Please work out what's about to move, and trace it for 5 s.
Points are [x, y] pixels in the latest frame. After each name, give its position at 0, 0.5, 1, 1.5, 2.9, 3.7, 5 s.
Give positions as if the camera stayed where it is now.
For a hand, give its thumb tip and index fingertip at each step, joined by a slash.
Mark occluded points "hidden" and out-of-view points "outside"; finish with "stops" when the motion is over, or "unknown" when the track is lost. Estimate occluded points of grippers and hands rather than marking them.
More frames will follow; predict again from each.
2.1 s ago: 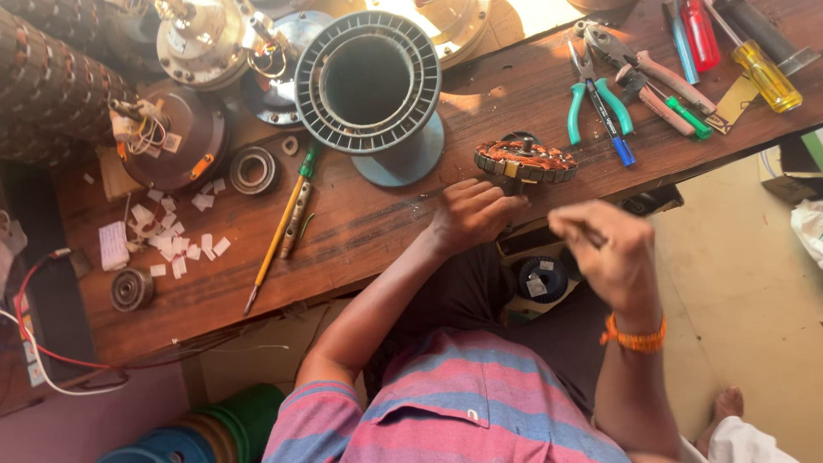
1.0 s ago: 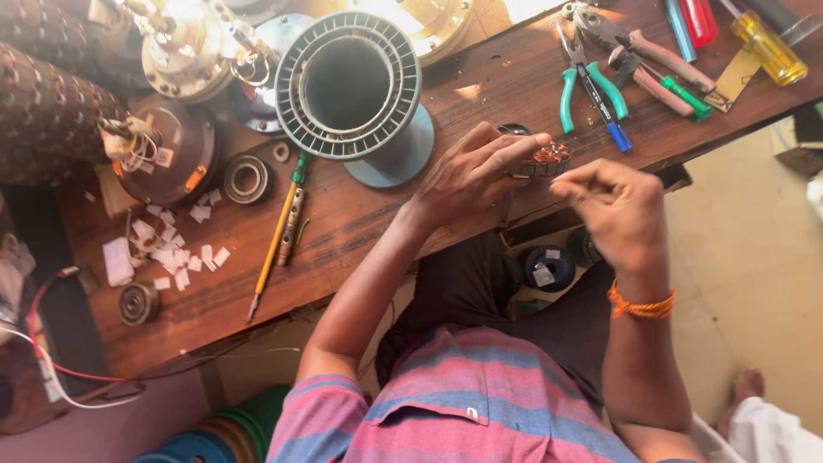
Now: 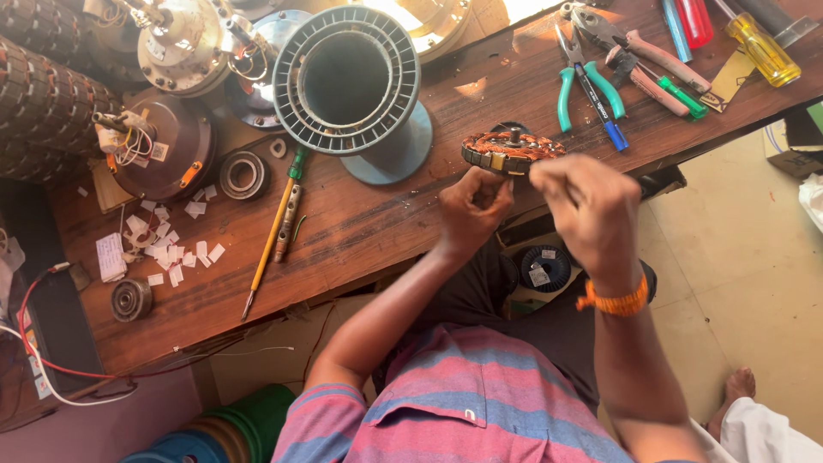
thin copper wire: [527, 177] [538, 135] [524, 187] [525, 213] hidden hidden [553, 134]
left hand: [510, 182]/[500, 187] [509, 176]/[504, 181] [508, 177]/[502, 184] [499, 198]/[520, 179] [511, 176]/[504, 175] [507, 182]/[503, 175] [510, 175]/[509, 178]
right hand: [537, 172]/[543, 171] [542, 128]/[546, 124] [530, 188]/[538, 185] [534, 216]/[539, 214] [547, 182]/[545, 172] [529, 198]/[531, 190] [558, 128]/[564, 121]

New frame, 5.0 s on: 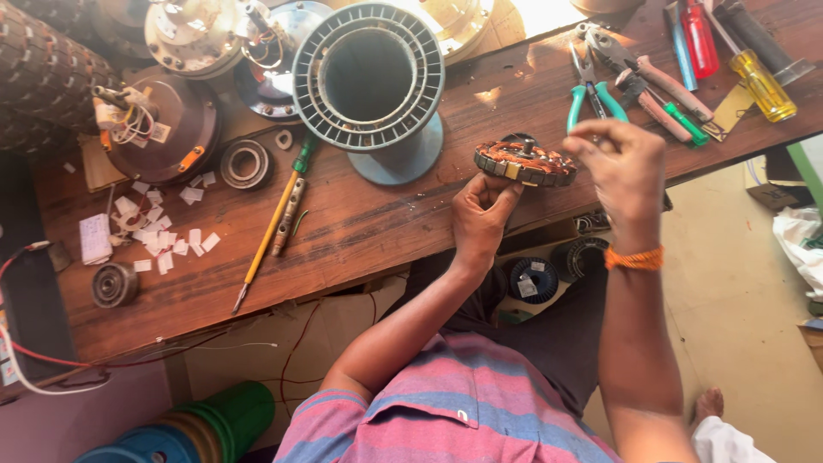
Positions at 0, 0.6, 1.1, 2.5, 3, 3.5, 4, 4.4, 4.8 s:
thin copper wire: [562, 147] [525, 208] [548, 222] [533, 210] [541, 210] [532, 144] [569, 186] [539, 197] [537, 221]
left hand: [518, 184]/[516, 187] [520, 190]/[515, 191] [515, 206]/[525, 201] [523, 211]/[547, 189] [522, 199]/[521, 196] [523, 190]/[523, 190] [528, 187]/[527, 190] [528, 189]/[526, 188] [527, 212]/[531, 199]
right hand: [568, 141]/[574, 134] [532, 210]/[533, 205] [561, 226]/[565, 219] [542, 212]/[541, 205] [563, 220]/[567, 210] [539, 140]/[541, 138] [577, 185]/[583, 181] [544, 200]/[548, 196] [548, 221]/[551, 215]

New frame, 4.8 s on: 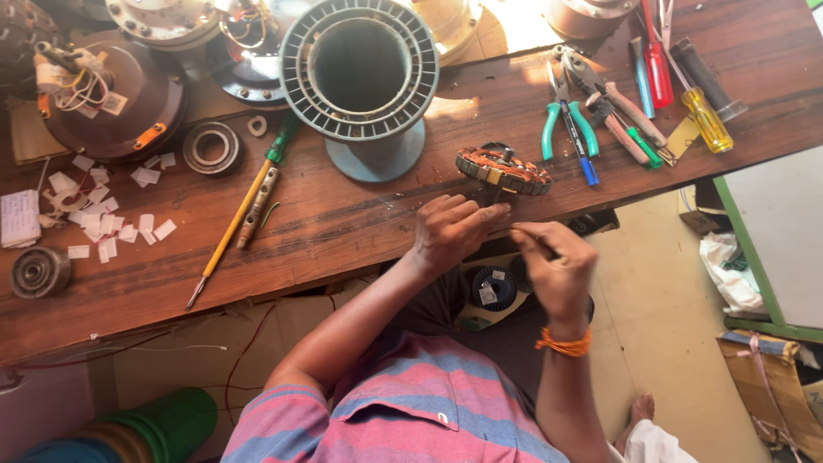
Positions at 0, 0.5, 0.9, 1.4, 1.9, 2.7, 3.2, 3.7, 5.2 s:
thin copper wire: [508, 228] [506, 158] [543, 176] [512, 205] [528, 226] [510, 149] [560, 187] [508, 220] [509, 208]
left hand: [498, 219]/[503, 207] [497, 196]/[499, 194] [507, 193]/[509, 193] [505, 208]/[504, 201] [509, 211]/[505, 206] [494, 195]/[489, 206] [495, 189]/[493, 197] [502, 222]/[513, 205] [504, 198]/[505, 191]
right hand: [518, 229]/[521, 223] [515, 155]/[518, 151] [548, 170]/[552, 168] [519, 207]/[524, 207] [539, 229]/[544, 224] [518, 144]/[521, 141] [568, 186]/[573, 181] [509, 219]/[513, 219] [515, 212]/[518, 204]

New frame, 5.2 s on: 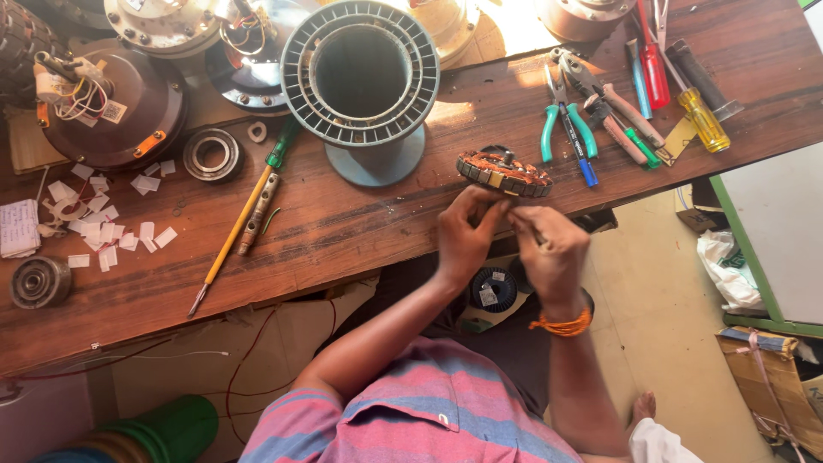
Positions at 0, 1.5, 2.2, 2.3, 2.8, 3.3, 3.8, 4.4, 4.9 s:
copper-wound fan stator: [504, 172] [502, 173] [503, 179] [502, 179] [501, 175] [506, 152] [510, 154] [497, 147] [497, 147]
thin copper wire: [509, 211] [523, 199] hidden hidden hidden hidden hidden hidden hidden
left hand: [505, 201]/[505, 194] [501, 197]/[499, 198] [497, 219]/[498, 205] [484, 226]/[507, 210] [482, 245]/[487, 228] [460, 209]/[491, 165] [477, 153]/[514, 102] [472, 205]/[505, 194] [464, 195]/[487, 167]
right hand: [516, 215]/[519, 207] [533, 201]/[537, 196] [506, 219]/[506, 222] [506, 219]/[507, 222] [502, 204]/[498, 197] [495, 183]/[494, 179] [504, 221]/[503, 210] [489, 228]/[487, 208] [499, 234]/[495, 219]

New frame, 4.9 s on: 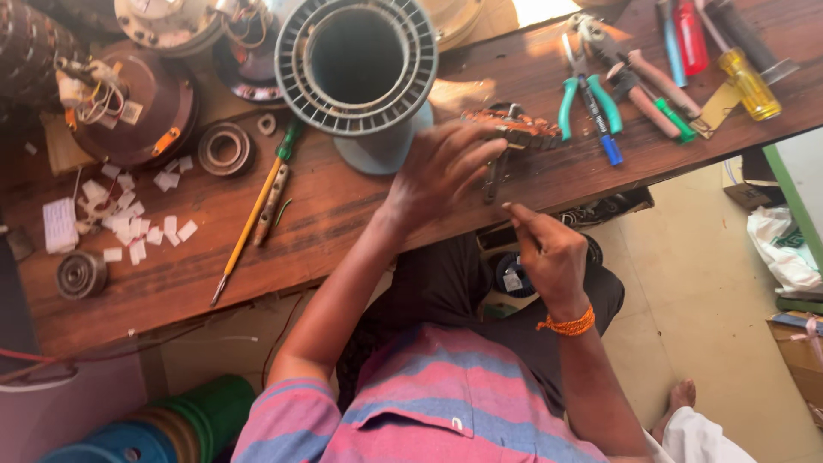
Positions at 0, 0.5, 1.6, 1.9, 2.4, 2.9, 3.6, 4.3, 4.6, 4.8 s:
copper-wound fan stator: [517, 127] [517, 127] [517, 127] [517, 127] [504, 124] [515, 125] [515, 125] [496, 125] [519, 127] [519, 127]
thin copper wire: hidden hidden [522, 180] [515, 154] [515, 103] [571, 102] [541, 106] [508, 111] [531, 105] hidden
left hand: [478, 178]/[500, 148] [488, 186]/[495, 174] [502, 183]/[504, 171] [500, 174]/[503, 166] [500, 156]/[504, 150] [515, 160]/[505, 142] [500, 157]/[526, 143] [496, 143]/[493, 152] [507, 142]/[502, 146] [518, 162]/[522, 118]
right hand: [516, 217]/[512, 202] [505, 217]/[502, 202] [539, 190]/[537, 179] [525, 153]/[528, 146] [525, 99]/[521, 92] [579, 94]/[586, 88] [511, 185]/[512, 178] [514, 104]/[522, 100] [538, 99]/[538, 96] [556, 110]/[557, 107]

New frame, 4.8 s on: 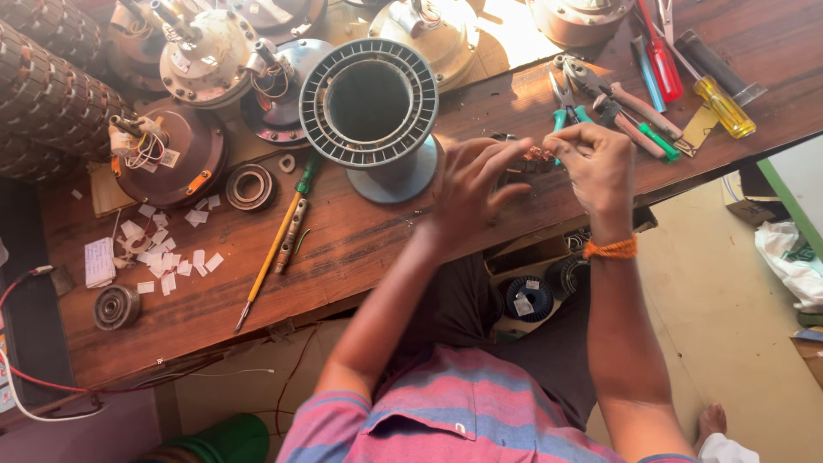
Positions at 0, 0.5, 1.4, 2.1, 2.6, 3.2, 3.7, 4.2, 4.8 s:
copper-wound fan stator: [525, 156] [525, 156] [492, 155] [520, 161] [506, 154] [493, 156] [502, 155] stops
thin copper wire: hidden hidden [503, 143] [540, 176] [523, 199] [503, 142] [536, 162] [519, 195] [515, 175]
left hand: [517, 188]/[518, 148] [502, 187]/[521, 173] [502, 175]/[497, 180] [517, 180]/[524, 127] [506, 192]/[514, 183] [503, 172]/[497, 176] [509, 168]/[506, 171] [508, 202]/[513, 183] [504, 191]/[501, 190]
right hand: [549, 141]/[550, 138] [519, 187]/[520, 184] [510, 137]/[515, 132] [550, 178]/[552, 176] [530, 204]/[530, 197] [510, 138]/[515, 132] [544, 163]/[547, 158] [523, 196]/[522, 192] [525, 165]/[530, 161]

